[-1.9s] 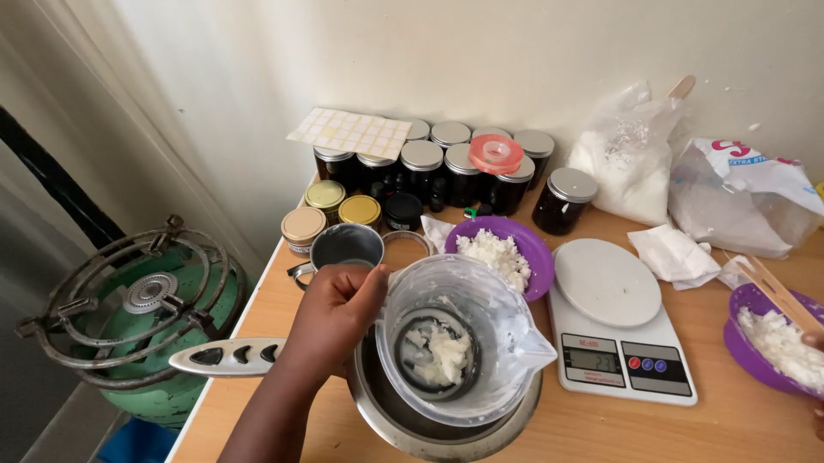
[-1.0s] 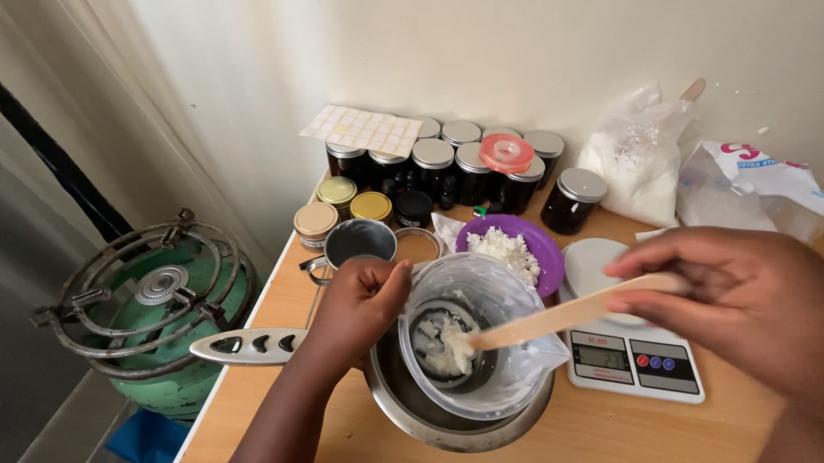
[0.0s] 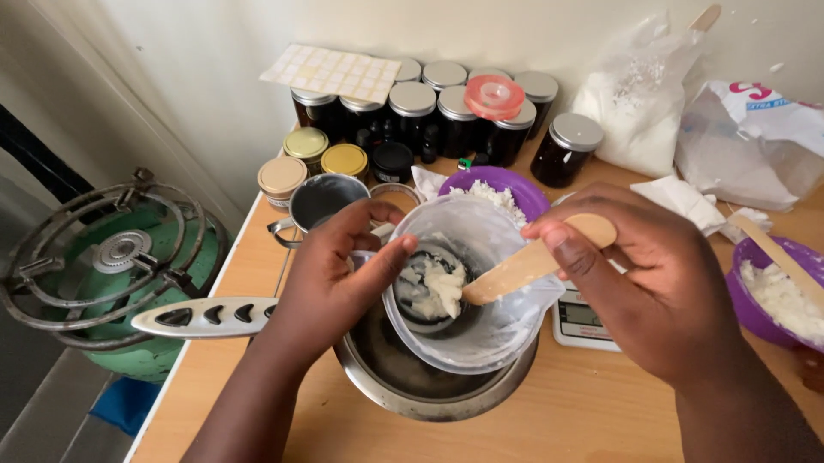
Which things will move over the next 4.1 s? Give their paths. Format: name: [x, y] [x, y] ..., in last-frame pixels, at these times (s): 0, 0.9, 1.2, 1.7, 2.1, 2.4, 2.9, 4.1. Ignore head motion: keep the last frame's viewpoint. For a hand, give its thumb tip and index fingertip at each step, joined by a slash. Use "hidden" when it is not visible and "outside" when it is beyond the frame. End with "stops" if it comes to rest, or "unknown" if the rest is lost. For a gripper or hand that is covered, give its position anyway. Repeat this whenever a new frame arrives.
clear plastic measuring jug: [465, 284] [456, 303] [452, 314] [449, 316] stops
flat wooden stirring stick: [537, 260] [533, 267] [528, 268] [492, 278] [468, 286] [463, 291] [466, 280] [473, 272]
left hand: [410, 240]/[401, 233] [408, 245]/[397, 271] [409, 253]/[395, 278] [408, 258]/[394, 280] stops
right hand: [553, 229]/[529, 232] [564, 245]/[534, 240] [558, 247]/[524, 236] [523, 256]/[500, 254] [491, 269]/[465, 266] [483, 279]/[457, 274] [489, 260]/[462, 264] [497, 248]/[473, 255]

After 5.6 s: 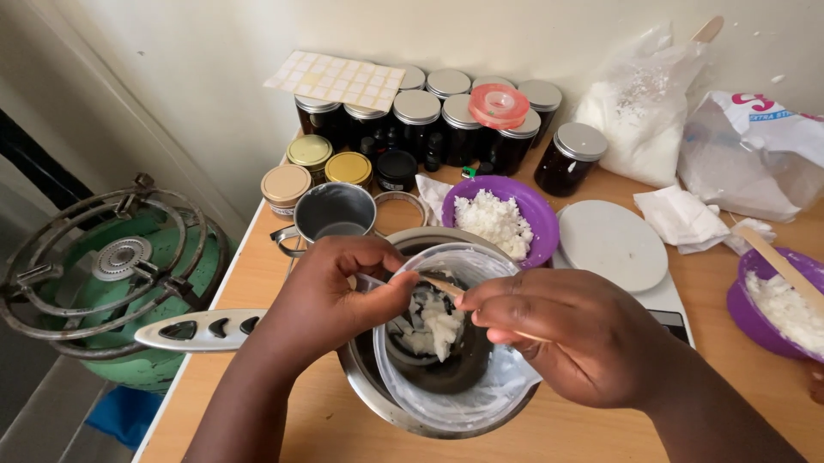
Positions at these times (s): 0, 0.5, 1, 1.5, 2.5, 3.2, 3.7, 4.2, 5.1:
clear plastic measuring jug: [452, 334] [451, 333] [449, 324] [453, 326] [464, 325] [466, 324] [461, 318] [449, 311] [457, 323]
flat wooden stirring stick: [479, 307] [468, 317] [458, 319] [459, 315] [485, 289] [497, 281] [494, 284] [472, 293] [510, 316]
right hand: [505, 330]/[484, 320] [480, 343]/[466, 334] [474, 350]/[460, 348] [482, 352]/[461, 344] [500, 303]/[483, 288] [501, 288]/[480, 273] [506, 291]/[486, 276] [473, 298]/[458, 286] [534, 307]/[498, 301]

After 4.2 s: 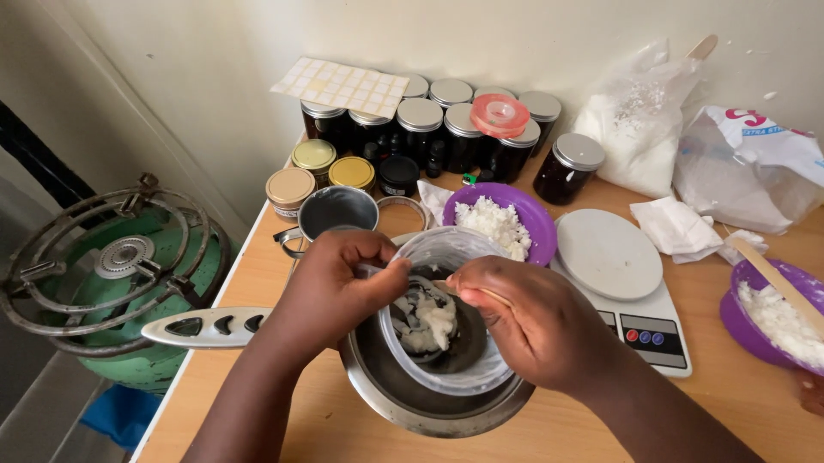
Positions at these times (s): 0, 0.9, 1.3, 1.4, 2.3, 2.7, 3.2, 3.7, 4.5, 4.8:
clear plastic measuring jug: [449, 310] [457, 322] [458, 326] [457, 327] [457, 335] [462, 340] [454, 324] [452, 322] [457, 329] [456, 332]
flat wooden stirring stick: [472, 292] [509, 314] [518, 314] [529, 306] [515, 324] [480, 316] [480, 293] [479, 294] [483, 304] [472, 316]
left hand: [409, 265]/[389, 289] [411, 271]/[395, 291] [411, 273]/[393, 294] [412, 274]/[394, 295] [417, 280]/[403, 299] [423, 286]/[408, 302] [412, 274]/[406, 293] [410, 275]/[398, 294] [414, 281]/[400, 297] [417, 283]/[400, 299]
right hand: [473, 297]/[459, 285] [532, 305]/[498, 299] [545, 322]/[506, 306] [555, 323]/[522, 308] [520, 335]/[494, 319] [491, 323]/[452, 310] [491, 293]/[499, 303] [487, 288]/[482, 315] [492, 288]/[483, 311] [474, 307]/[470, 344]

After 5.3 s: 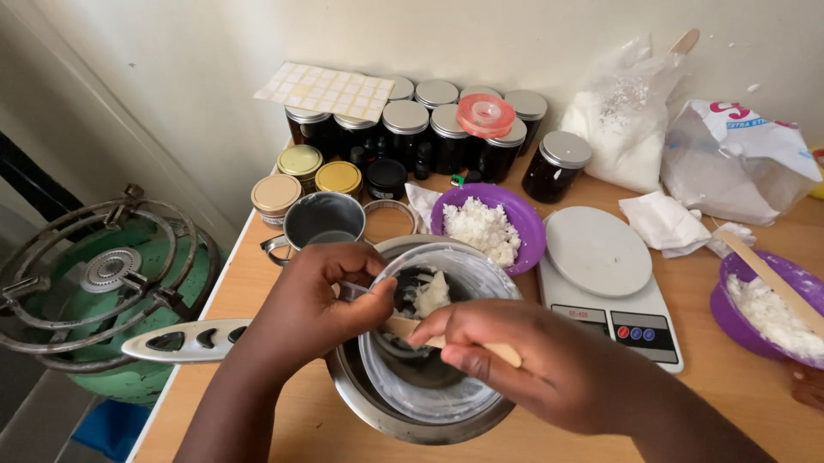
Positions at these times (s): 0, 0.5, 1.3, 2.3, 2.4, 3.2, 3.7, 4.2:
flat wooden stirring stick: [451, 342] [450, 352] [469, 303] [451, 344] [447, 346] [450, 329] [466, 336] [501, 297]
right hand: [450, 352]/[427, 351] [452, 371]/[434, 369] [472, 306]/[451, 315] [465, 345]/[435, 330] [460, 346]/[418, 337] [452, 311]/[439, 324] [463, 347]/[441, 348] [516, 304]/[484, 299]

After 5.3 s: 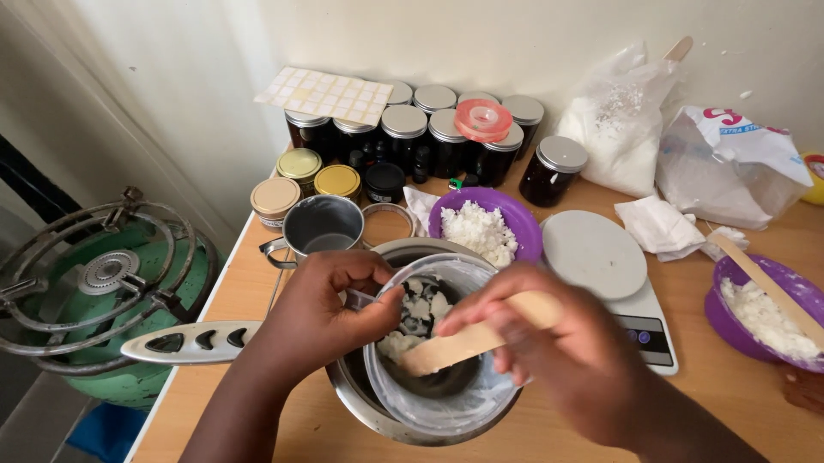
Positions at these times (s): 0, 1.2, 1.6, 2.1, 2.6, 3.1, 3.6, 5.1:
flat wooden stirring stick: [479, 336] [474, 312] [482, 317] [482, 325] [523, 307] [460, 293] [460, 341] [456, 333]
right hand: [491, 313]/[475, 327] [479, 304]/[459, 304] [508, 307]/[478, 308] [479, 336]/[454, 328] [548, 317]/[522, 306] [477, 295]/[452, 291] [468, 337]/[441, 335] [461, 346]/[435, 341]

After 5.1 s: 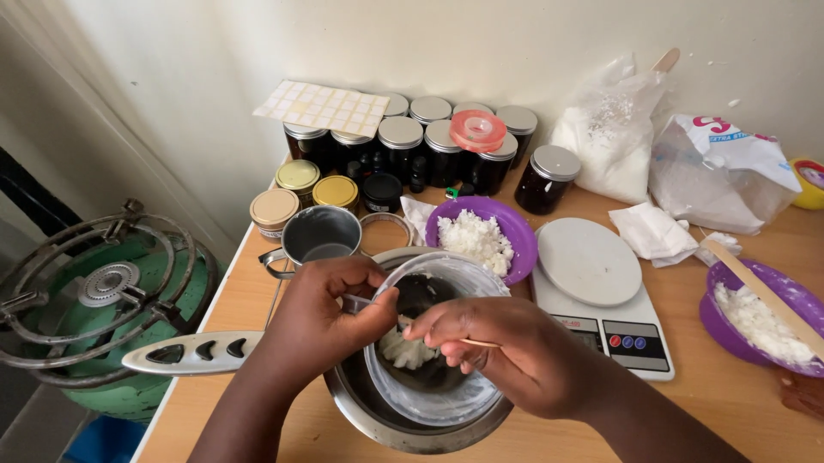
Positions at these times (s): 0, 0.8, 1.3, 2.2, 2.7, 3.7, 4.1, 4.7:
clear plastic measuring jug: [440, 338] [441, 339] [441, 339] [433, 323] [427, 332] [426, 341] stops
flat wooden stirring stick: [451, 338] [484, 360] [470, 339] [497, 287] [457, 294] [448, 329] [478, 312] [485, 332]
left hand: [393, 295]/[380, 309] [396, 295]/[382, 310] [396, 296]/[385, 310] [381, 279]/[369, 303] [380, 284]/[370, 305] stops
right hand: [455, 350]/[430, 346] [474, 372]/[456, 370] [495, 345]/[466, 339] [513, 290]/[488, 283] [479, 278]/[457, 283] [455, 321]/[430, 318] [506, 292]/[483, 299] [506, 310]/[476, 323]

